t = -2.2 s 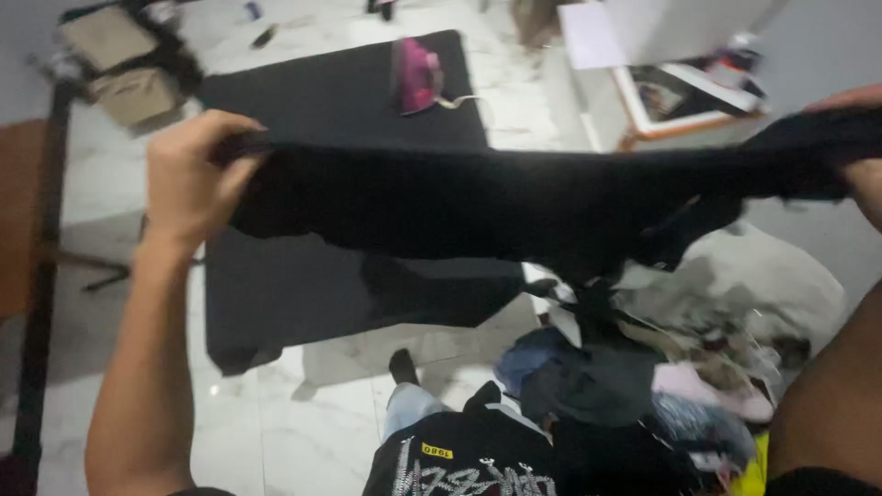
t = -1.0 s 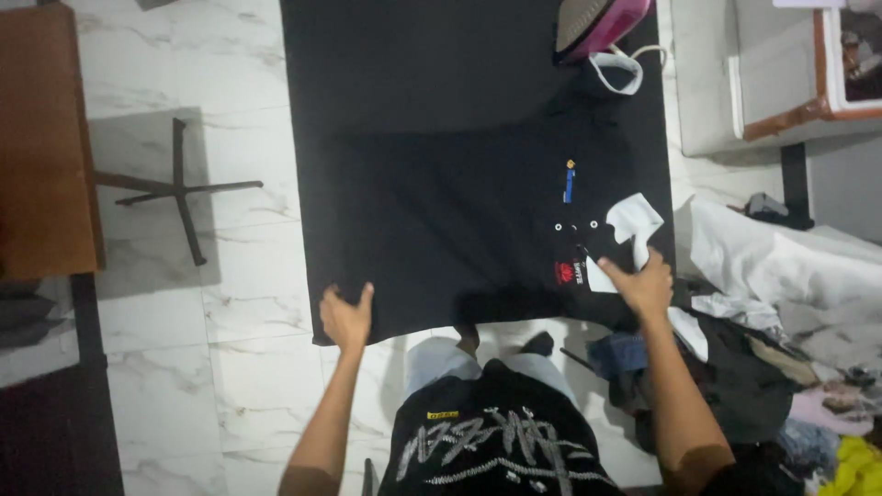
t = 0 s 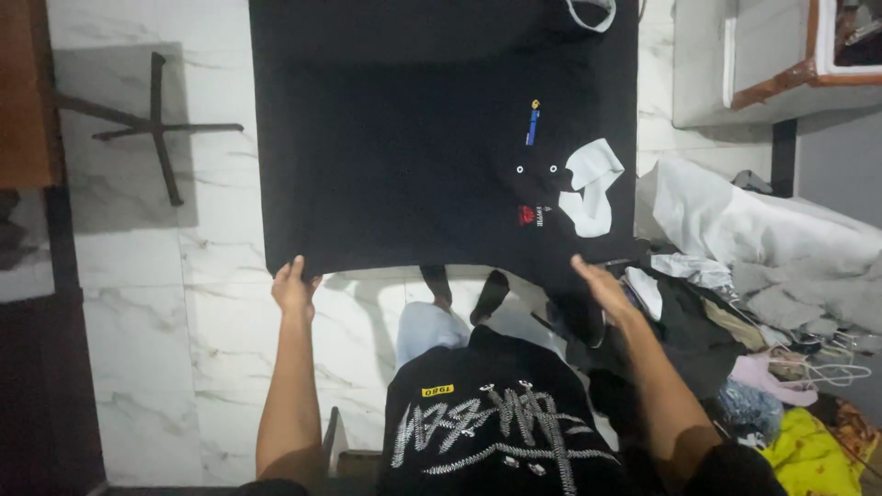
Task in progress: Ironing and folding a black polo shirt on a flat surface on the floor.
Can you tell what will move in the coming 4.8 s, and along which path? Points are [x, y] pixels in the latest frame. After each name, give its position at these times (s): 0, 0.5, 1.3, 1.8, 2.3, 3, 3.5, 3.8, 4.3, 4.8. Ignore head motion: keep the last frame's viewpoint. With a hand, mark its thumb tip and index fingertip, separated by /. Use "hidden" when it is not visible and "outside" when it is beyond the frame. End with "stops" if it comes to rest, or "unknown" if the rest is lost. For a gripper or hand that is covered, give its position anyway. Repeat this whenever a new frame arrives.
black polo shirt with white collar: [444, 165] [448, 162] [435, 152] [429, 145] [419, 128] [422, 130] [433, 142] [437, 147] stops
left hand: [299, 255]/[300, 256] [305, 227]/[276, 221] [305, 69]/[291, 24] [286, 43]/[283, 37] [262, 16]/[261, 10] [364, 122]/[347, 91] [312, 219]/[271, 224] [306, 230]/[293, 236] [289, 253]/[271, 253] [276, 248]/[262, 246]
right hand: [577, 265]/[583, 280] [593, 220]/[605, 229] [539, 42]/outside [552, 20]/[552, 17] outside [510, 78]/[513, 55] [572, 185]/[606, 184] [571, 222]/[582, 221] [578, 246]/[588, 248] [574, 256]/[587, 268]

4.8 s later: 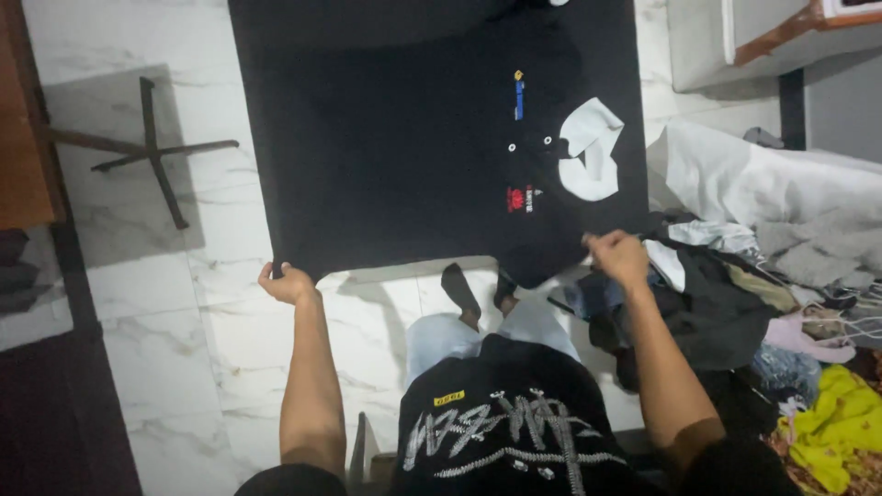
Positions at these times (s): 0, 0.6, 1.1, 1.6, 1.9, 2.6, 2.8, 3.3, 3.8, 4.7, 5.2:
black polo shirt with white collar: [434, 152] [448, 144] [454, 132] [459, 115] [460, 113] [458, 116] [463, 103] [441, 142] stops
pink clothes iron: outside outside outside outside outside outside outside outside [543, 10] [550, 6] outside
left hand: [284, 265]/[270, 265] [407, 162]/[395, 145] [544, 41]/[538, 7] [554, 13]/outside outside outside outside outside outside [473, 8]/[466, 11] [477, 11]/[471, 22]
right hand: [587, 241]/[601, 251] [625, 129]/[640, 116] [561, 21]/outside outside outside outside outside outside outside outside outside

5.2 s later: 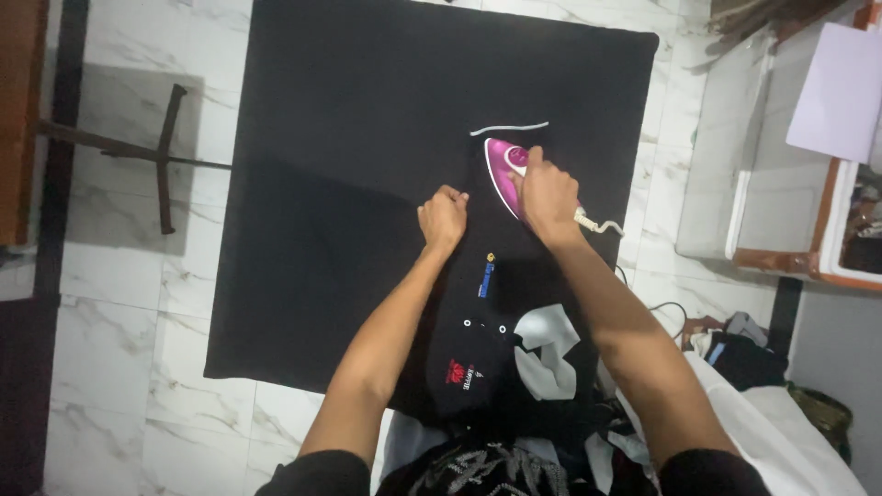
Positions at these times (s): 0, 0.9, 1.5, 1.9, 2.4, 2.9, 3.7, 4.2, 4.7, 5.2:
pink clothes iron: [515, 176] [538, 174] [547, 161] [536, 158] [496, 158] [493, 177] [541, 214] [529, 190] [544, 176] [508, 160]
left hand: [466, 193]/[459, 197] [475, 142]/[463, 140] [475, 138]/[464, 147] [469, 167]/[463, 175] [467, 197]/[455, 204] [444, 216]/[435, 211] [492, 321]/[480, 271] stops
right hand: [506, 174]/[536, 160] [533, 166]/[559, 161] [540, 156]/[566, 150] [534, 159]/[554, 147] [496, 162]/[509, 143] [497, 178]/[502, 158] [535, 216]/[556, 195] [529, 190]/[545, 169] [537, 163]/[567, 150] [497, 158]/[521, 135]

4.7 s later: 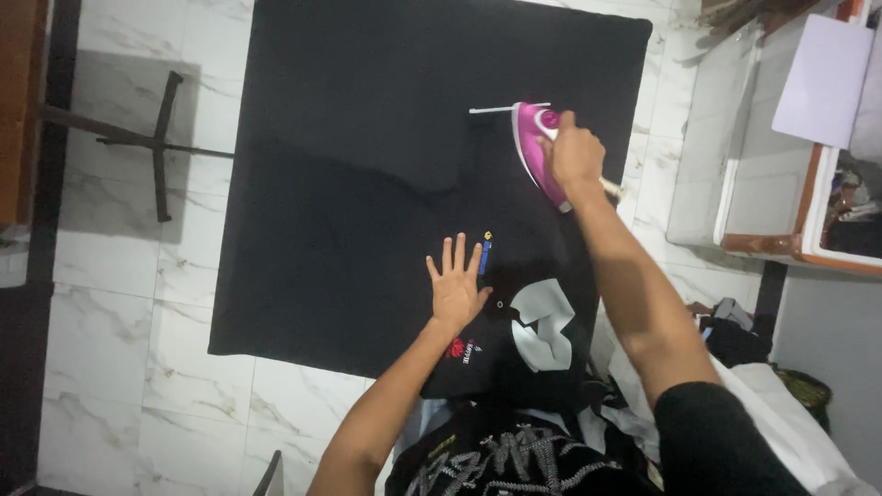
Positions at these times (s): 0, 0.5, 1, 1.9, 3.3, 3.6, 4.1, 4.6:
pink clothes iron: [542, 152] [507, 136] [535, 174] [500, 178] [523, 186] stops
right hand: [535, 139]/[564, 127] [497, 134]/[519, 112] [534, 174]/[547, 152] [498, 180]/[510, 155] [514, 189]/[535, 168] stops

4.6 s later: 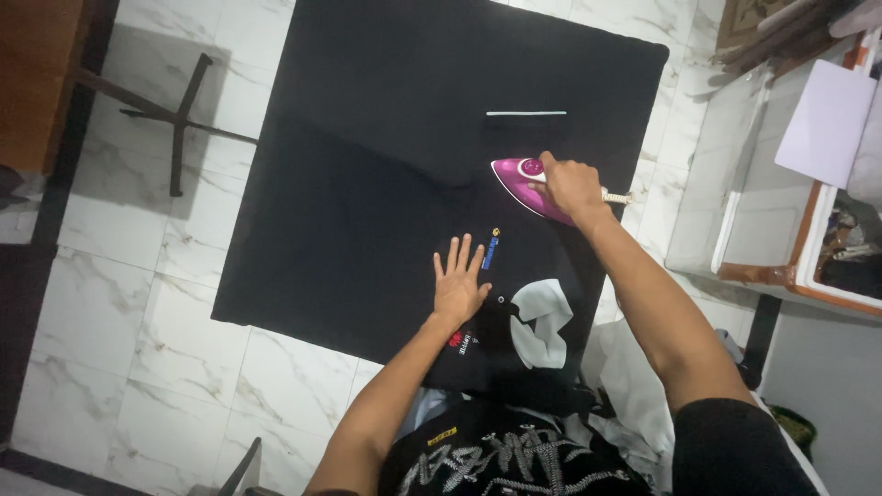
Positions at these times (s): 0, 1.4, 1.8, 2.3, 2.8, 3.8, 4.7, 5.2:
pink clothes iron: [535, 186] [545, 179] [552, 176] [549, 193] [517, 217] [512, 228] [472, 213] [486, 227]
left hand: [489, 288]/[480, 245] [479, 288]/[473, 252] [466, 297]/[462, 265] [458, 297]/[455, 268] [429, 281]/[420, 255] [463, 182]/[455, 175] [368, 167]/[361, 159] [279, 275]/[232, 291]
right hand: [525, 184]/[547, 165] [536, 173]/[561, 157] [541, 167]/[570, 155] [547, 195]/[570, 178] [521, 216]/[529, 201] [509, 231]/[527, 218] [476, 210]/[487, 200] [490, 230]/[502, 215]

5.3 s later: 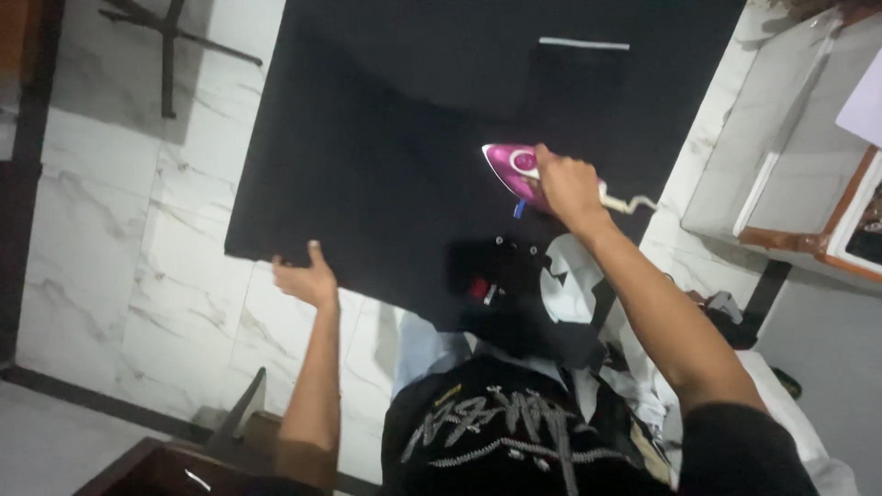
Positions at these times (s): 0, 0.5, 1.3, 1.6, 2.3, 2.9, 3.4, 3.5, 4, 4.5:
black polo shirt with white collar: [427, 214] [426, 210] [427, 214] [415, 223] [407, 217] stops
pink clothes iron: [525, 174] [532, 183] [502, 205] [488, 193] [470, 171] [464, 157] [457, 155] [457, 154] [465, 153] [492, 164]
left hand: [313, 241]/[271, 258] [379, 280]/[372, 289] [370, 298]/[368, 298] [333, 280]/[342, 277] [289, 243]/[245, 242] [384, 104]/[374, 82] [326, 88]/[303, 72] [309, 72]/[289, 56] [302, 68]/[265, 56] [266, 72]/[254, 70]
right hand: [527, 175]/[543, 160] [532, 180]/[550, 164] [516, 201]/[512, 187] [502, 184]/[503, 177] [461, 164]/[487, 148] [455, 155]/[484, 146] [460, 150]/[476, 141] [467, 150]/[477, 135] [468, 152]/[486, 138] [494, 168]/[512, 150]

